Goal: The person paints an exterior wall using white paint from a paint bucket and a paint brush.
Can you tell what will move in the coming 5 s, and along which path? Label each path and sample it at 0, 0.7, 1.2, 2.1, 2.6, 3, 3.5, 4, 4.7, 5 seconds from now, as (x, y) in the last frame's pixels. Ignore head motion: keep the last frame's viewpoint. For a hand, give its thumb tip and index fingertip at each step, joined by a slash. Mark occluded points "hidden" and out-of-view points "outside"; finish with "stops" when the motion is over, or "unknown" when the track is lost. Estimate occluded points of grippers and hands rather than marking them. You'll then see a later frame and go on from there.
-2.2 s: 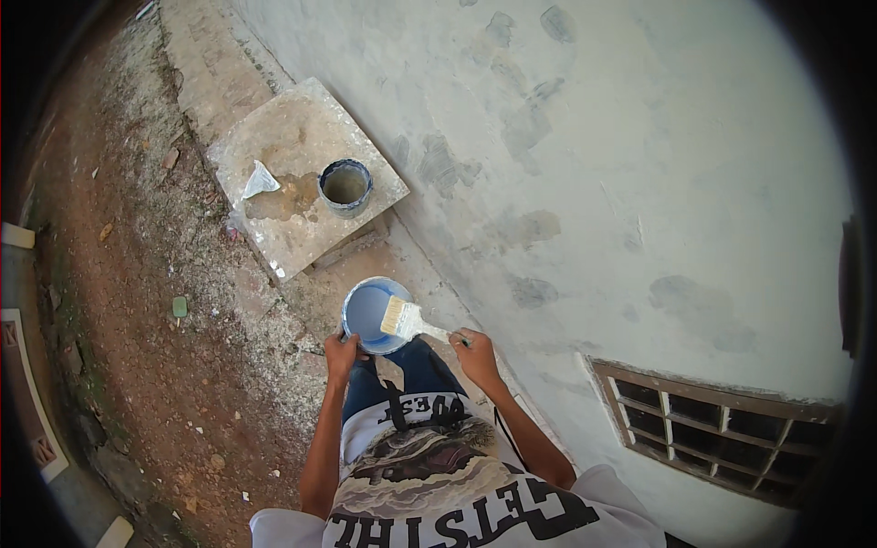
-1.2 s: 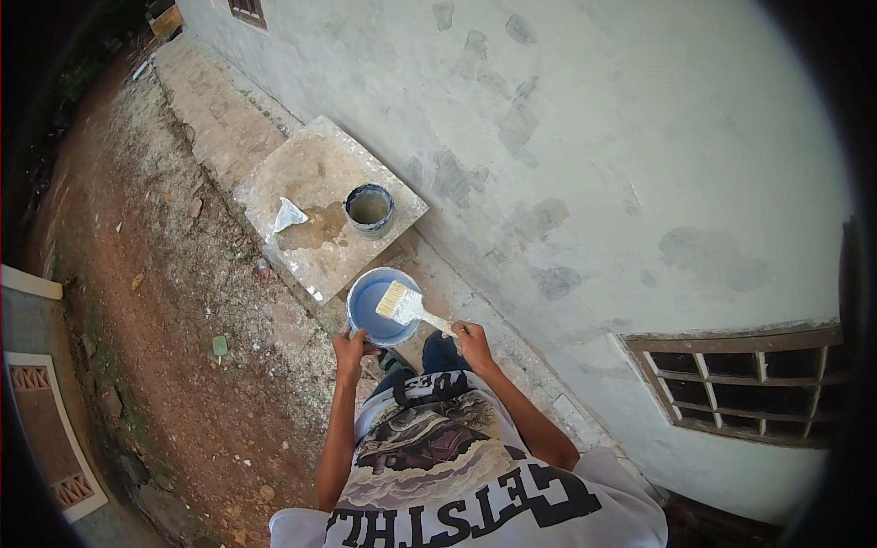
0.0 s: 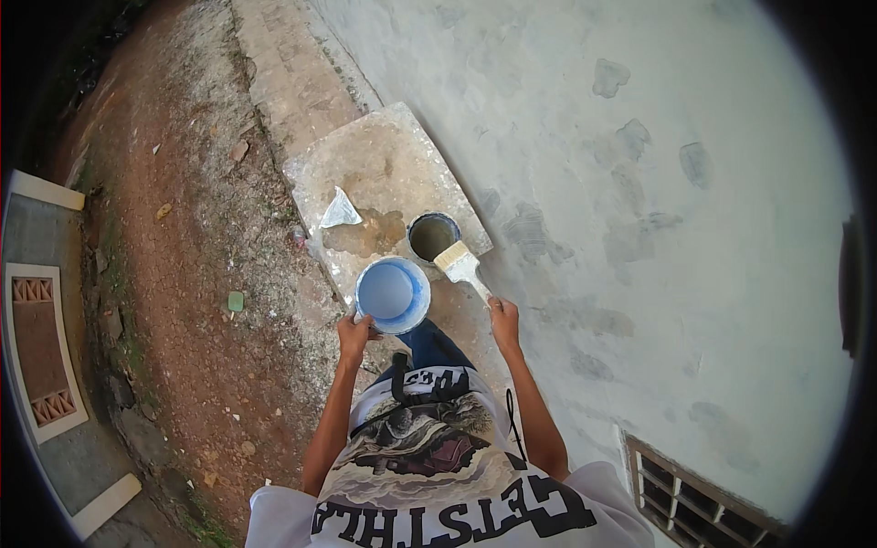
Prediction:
blue and white paint bucket: (392, 295) (370, 285) (371, 270) (378, 271) (380, 271) (377, 267) (375, 265) stops
white-handled paint brush: (463, 269) (435, 242) (435, 241) (439, 244) (441, 249) (446, 238) (440, 249) (432, 241) (448, 231) (458, 257)
left hand: (370, 315)/(365, 308) (355, 312)/(350, 311) (353, 297)/(348, 294) (358, 297)/(354, 295) (361, 297)/(356, 294) (359, 291)/(353, 289) (356, 290)/(350, 289) stops
right hand: (489, 296)/(488, 307) (442, 245)/(451, 250) (442, 245)/(451, 253) (444, 250)/(452, 256) (449, 251)/(457, 258) (471, 253)/(474, 262) (446, 255)/(455, 260) (438, 252)/(447, 258) (468, 259)/(474, 259) (475, 290)/(483, 285)

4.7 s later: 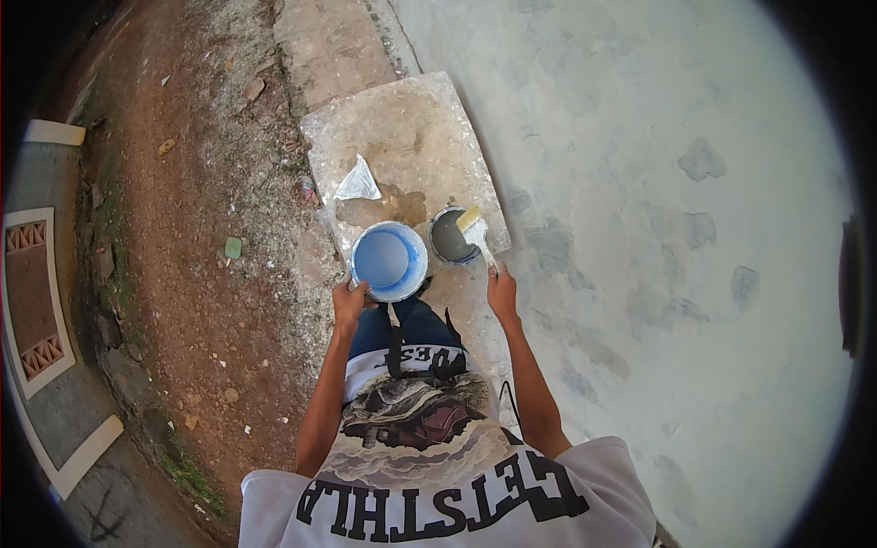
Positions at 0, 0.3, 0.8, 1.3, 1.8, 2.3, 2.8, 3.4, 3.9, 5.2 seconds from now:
white-handled paint brush: (476, 233) (479, 260) (482, 261) (474, 261) (456, 243) (464, 249) (460, 260) (464, 267) (463, 262) (472, 254)
left hand: (365, 282)/(361, 276) (367, 278)/(362, 271) (375, 278)/(372, 269) (380, 281)/(374, 273) (363, 288)/(366, 282) (415, 272)/(416, 269) (459, 235)/(468, 245) (461, 232)/(461, 243) (456, 225)/(458, 240) (463, 233)/(455, 245)
right hand: (491, 268)/(496, 267) (490, 298)/(499, 292) (486, 296)/(496, 290) (485, 292)/(487, 292) (465, 255)/(471, 261) (477, 272)/(477, 279) (480, 287)/(473, 296) (481, 290)/(474, 300) (480, 287)/(474, 297) (497, 270)/(501, 280)

